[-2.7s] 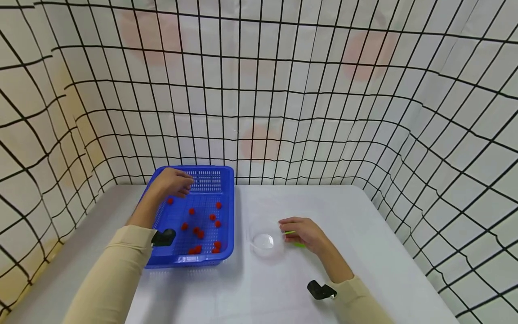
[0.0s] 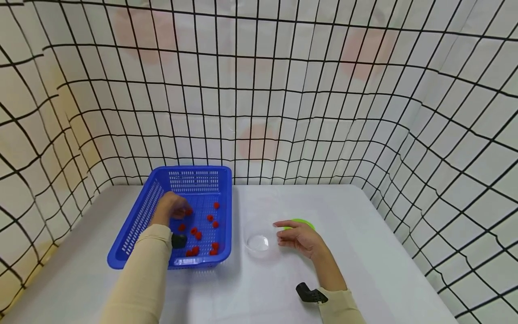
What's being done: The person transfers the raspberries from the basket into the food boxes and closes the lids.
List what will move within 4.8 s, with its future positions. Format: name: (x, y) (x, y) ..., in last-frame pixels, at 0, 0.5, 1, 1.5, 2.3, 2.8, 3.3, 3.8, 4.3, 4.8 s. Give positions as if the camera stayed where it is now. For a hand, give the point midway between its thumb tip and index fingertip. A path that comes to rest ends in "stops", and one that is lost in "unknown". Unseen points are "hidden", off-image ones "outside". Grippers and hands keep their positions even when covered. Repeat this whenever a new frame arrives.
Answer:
red raspberry: (189, 212) (191, 212) (215, 190) (254, 205) (265, 227) (256, 251) stops
left hand: (192, 208) (196, 207) (221, 186) (258, 201) (272, 223) (268, 216) (233, 197) (197, 204) (185, 215) (188, 224)

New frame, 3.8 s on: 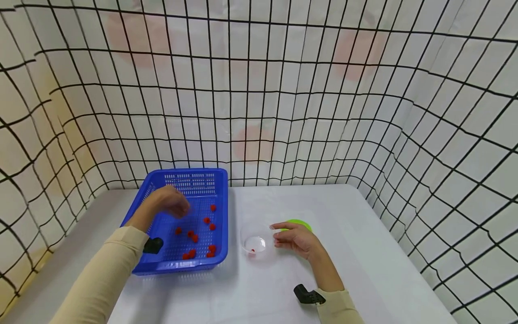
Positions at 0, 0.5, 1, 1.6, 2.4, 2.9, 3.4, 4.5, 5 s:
red raspberry: (178, 231) (178, 231) (178, 231) (177, 231) (198, 210) (238, 214) (253, 222) (267, 248) (267, 248)
left hand: (193, 207) (181, 218) (184, 227) (183, 223) (205, 205) (244, 210) (258, 219) (252, 212) (217, 204)

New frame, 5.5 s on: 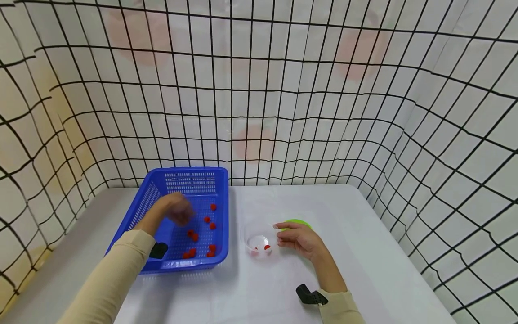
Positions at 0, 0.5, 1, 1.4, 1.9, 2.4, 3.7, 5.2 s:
red raspberry: (190, 233) (190, 233) (191, 233) (192, 229) (212, 209) (239, 213) (259, 235) (259, 235)
left hand: (196, 214) (195, 226) (196, 230) (198, 223) (216, 208) (245, 211) (259, 219) (186, 253)

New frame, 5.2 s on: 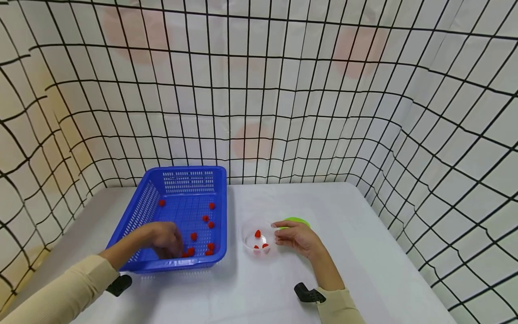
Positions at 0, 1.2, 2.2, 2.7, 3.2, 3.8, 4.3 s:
red raspberry: (185, 255) (186, 253) (212, 212) (253, 222) (255, 232) (250, 246) (250, 246)
left hand: (185, 252) (191, 253) (218, 211) (258, 221) (262, 229) (238, 208) (201, 227)

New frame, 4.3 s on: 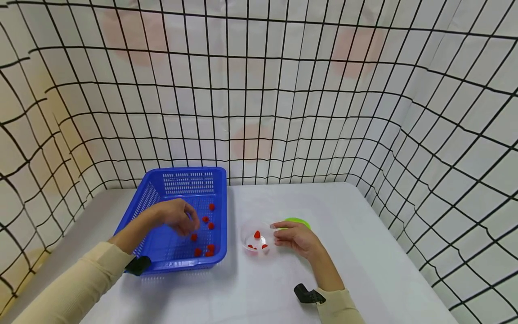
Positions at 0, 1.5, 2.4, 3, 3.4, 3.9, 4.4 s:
red raspberry: hidden hidden hidden hidden (192, 237) (221, 219) (242, 223)
left hand: (201, 228) (192, 249) (183, 260) (187, 259) (195, 238) (226, 219) (248, 222)

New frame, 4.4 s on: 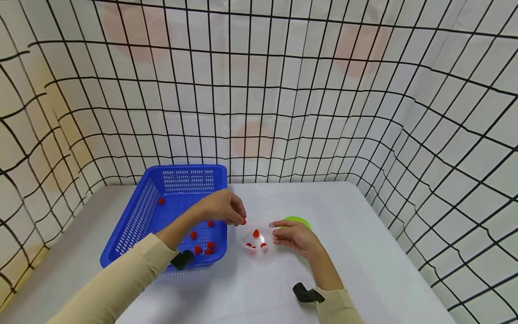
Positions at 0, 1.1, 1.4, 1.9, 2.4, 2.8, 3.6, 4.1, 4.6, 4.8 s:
red raspberry: (243, 221) (244, 240) stops
red raspberry: hidden hidden hidden hidden hidden hidden (194, 231) (213, 220) (232, 215) (241, 217)
left hand: (249, 221) (219, 219) (205, 230) (194, 247) (192, 255) (193, 255) (198, 232) (218, 219) (235, 215) (246, 217)

